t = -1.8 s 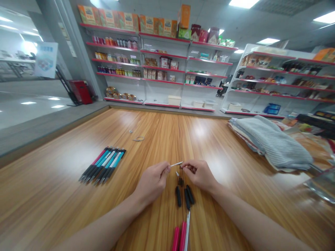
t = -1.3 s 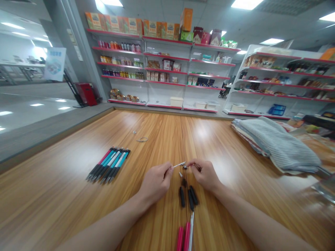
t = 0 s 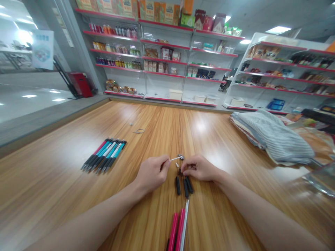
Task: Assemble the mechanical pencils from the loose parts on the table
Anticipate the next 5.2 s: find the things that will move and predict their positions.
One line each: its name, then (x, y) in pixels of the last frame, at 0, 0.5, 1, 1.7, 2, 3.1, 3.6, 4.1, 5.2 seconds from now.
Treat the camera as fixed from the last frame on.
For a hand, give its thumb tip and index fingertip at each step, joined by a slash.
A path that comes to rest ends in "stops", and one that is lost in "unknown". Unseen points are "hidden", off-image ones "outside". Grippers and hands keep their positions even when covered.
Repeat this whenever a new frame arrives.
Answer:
black pen grip: (178, 185) (178, 185) (178, 185) (178, 185) (178, 185) (178, 185) (178, 185) (178, 186) (191, 152)
small metal spring: (182, 172) (189, 154) (184, 159) (179, 163) hidden hidden hidden (176, 153) (177, 155)
right hand: (185, 174)/(182, 174) (190, 155)/(190, 157) (188, 158)/(187, 160) (183, 162)/(181, 162) (184, 159)/(181, 157) (187, 161)/(187, 161) (187, 165)/(186, 165) (185, 178)/(181, 177) (196, 151)/(193, 150)

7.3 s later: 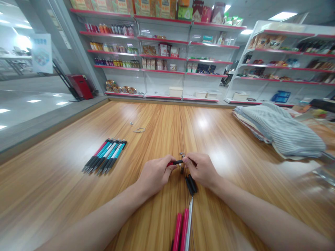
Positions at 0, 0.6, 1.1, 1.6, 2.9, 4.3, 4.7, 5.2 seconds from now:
red pen barrel: (170, 163) (170, 163) (170, 163) hidden hidden (158, 162) (160, 164) (162, 165)
thin white refill: hidden hidden hidden (177, 160) (178, 161) (189, 147) stops
black pen grip: (178, 162) (180, 161) (180, 161) (190, 155) (193, 159) (209, 148) stops
left hand: (174, 166)/(175, 165) (174, 165)/(175, 165) (173, 164)/(174, 166) (173, 163)/(172, 169) (173, 164)/(173, 168) (163, 151)/(165, 151) (164, 152)/(166, 152) (166, 154)/(170, 154)
right hand: (185, 159)/(187, 166) (183, 163)/(182, 161) (185, 161)/(183, 160) (188, 158)/(186, 156) (184, 160)/(183, 159) (201, 145)/(200, 150) stops

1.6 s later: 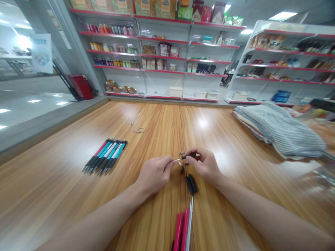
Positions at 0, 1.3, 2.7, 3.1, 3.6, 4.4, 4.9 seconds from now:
red pen barrel: hidden hidden (158, 162) (160, 164) (162, 165) (169, 155) (170, 161)
thin white refill: (177, 160) (178, 161) (189, 147) (189, 147) stops
black pen grip: (191, 155) (194, 159) (209, 148) stops
left hand: (174, 163)/(172, 168) (174, 164)/(173, 168) (163, 151)/(165, 151) (164, 152)/(166, 152) (166, 154)/(171, 154) (170, 158)/(173, 155) (168, 163)/(172, 162)
right hand: (188, 158)/(187, 156) (184, 160)/(184, 159) (202, 145)/(200, 150) (201, 145)/(200, 150) (201, 145)/(200, 150) stops

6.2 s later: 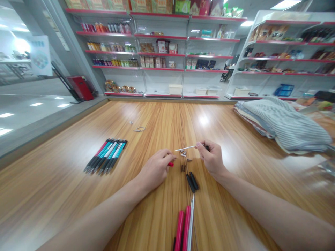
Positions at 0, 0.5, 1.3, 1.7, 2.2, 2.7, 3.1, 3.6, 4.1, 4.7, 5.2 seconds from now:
red pen barrel: (171, 165) (167, 161) (159, 154) (152, 150) (153, 150) (150, 150) (152, 152) (160, 151) (165, 152) (175, 137) (160, 148)
thin white refill: (186, 149) (183, 155) (182, 153) (182, 150) (182, 150) (181, 149) (182, 147) (182, 146) (186, 141) (191, 136) (183, 145)
black pen grip: (207, 148) (202, 152) (203, 153) (205, 153) (206, 152) (204, 153) (206, 150) (207, 150) (208, 146) (212, 142) (206, 148)
small white plastic piece: (177, 158) (172, 156) (170, 155) (170, 151) (170, 152) (169, 149) (170, 148) (176, 145) (182, 143) (177, 144) (172, 146)
left hand: (168, 163)/(179, 161) (165, 160)/(174, 159) (168, 153)/(172, 155) (168, 150)/(168, 151) (170, 151)/(170, 153) (168, 149)/(168, 150) (170, 151)/(169, 149) (171, 154)/(169, 149) (170, 155)/(172, 148) (176, 140)/(176, 141) (170, 146)/(173, 146)
right hand: (198, 143)/(198, 150) (193, 150)/(195, 155) (193, 150)/(194, 154) (195, 148)/(196, 153) (195, 148)/(195, 152) (193, 149)/(192, 151) (194, 146)/(192, 150) (195, 146)/(193, 150) (198, 141)/(195, 145) (203, 137)/(200, 141) (195, 144)/(194, 148)

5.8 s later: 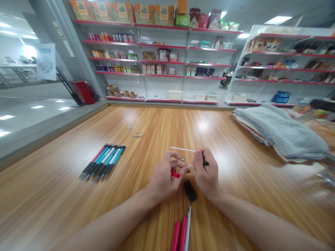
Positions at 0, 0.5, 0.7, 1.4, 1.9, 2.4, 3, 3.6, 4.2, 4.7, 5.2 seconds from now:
red pen barrel: (175, 174) (180, 172) (177, 169) (167, 160) (161, 154) (162, 152) (169, 154) (167, 152) (166, 151) hidden hidden
thin white refill: (183, 149) (181, 151) (182, 152) (181, 153) (189, 145) (185, 148) (182, 151) (180, 151) (180, 152) (181, 159) (180, 151)
black pen grip: (205, 162) (204, 164) (205, 166) (205, 168) (209, 154) (206, 157) (203, 158) (200, 158) (201, 159) (196, 164) (198, 156)
small white plastic piece: (189, 166) (193, 172) (193, 172) (179, 158) (171, 149) (171, 149) (171, 151) (170, 151) hidden hidden hidden
left hand: (187, 171)/(180, 162) (185, 174)/(184, 163) (188, 176)/(192, 171) (194, 176)/(196, 179) (169, 151)/(172, 155) (169, 151)/(172, 155) (170, 153)/(172, 155) (169, 153)/(170, 154) (169, 152)/(171, 152) (178, 161)/(179, 160) (173, 156)/(176, 157)
right hand: (197, 154)/(195, 159) (195, 156)/(195, 160) (197, 157)/(196, 160) (197, 158)/(196, 161) (202, 148)/(201, 151) (198, 151)/(198, 153) (196, 153)/(196, 155) (194, 154)/(194, 156) (192, 155)/(192, 155) (187, 161)/(186, 161) (189, 154)/(190, 154)

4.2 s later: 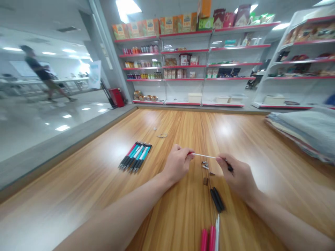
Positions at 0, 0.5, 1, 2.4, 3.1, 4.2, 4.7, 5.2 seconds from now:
red pen barrel: (190, 153) hidden hidden hidden (199, 161) (198, 159) stops
thin white refill: (205, 156) (206, 163) (205, 155) (201, 159) hidden hidden hidden hidden
black pen grip: (229, 166) (223, 171) (225, 163) (216, 161) (205, 163) (206, 160) (207, 159) (204, 158)
left hand: (194, 155)/(195, 155) (204, 165)/(204, 164) (199, 159)/(200, 161) (197, 161)/(198, 163) (201, 164)/(201, 164) (199, 162)/(202, 160) (199, 161)/(202, 160) (197, 160)/(201, 159)
right hand: (219, 161)/(219, 161) (213, 167)/(211, 167) (215, 160)/(216, 160) (215, 162)/(211, 155) (213, 168)/(205, 162) unknown

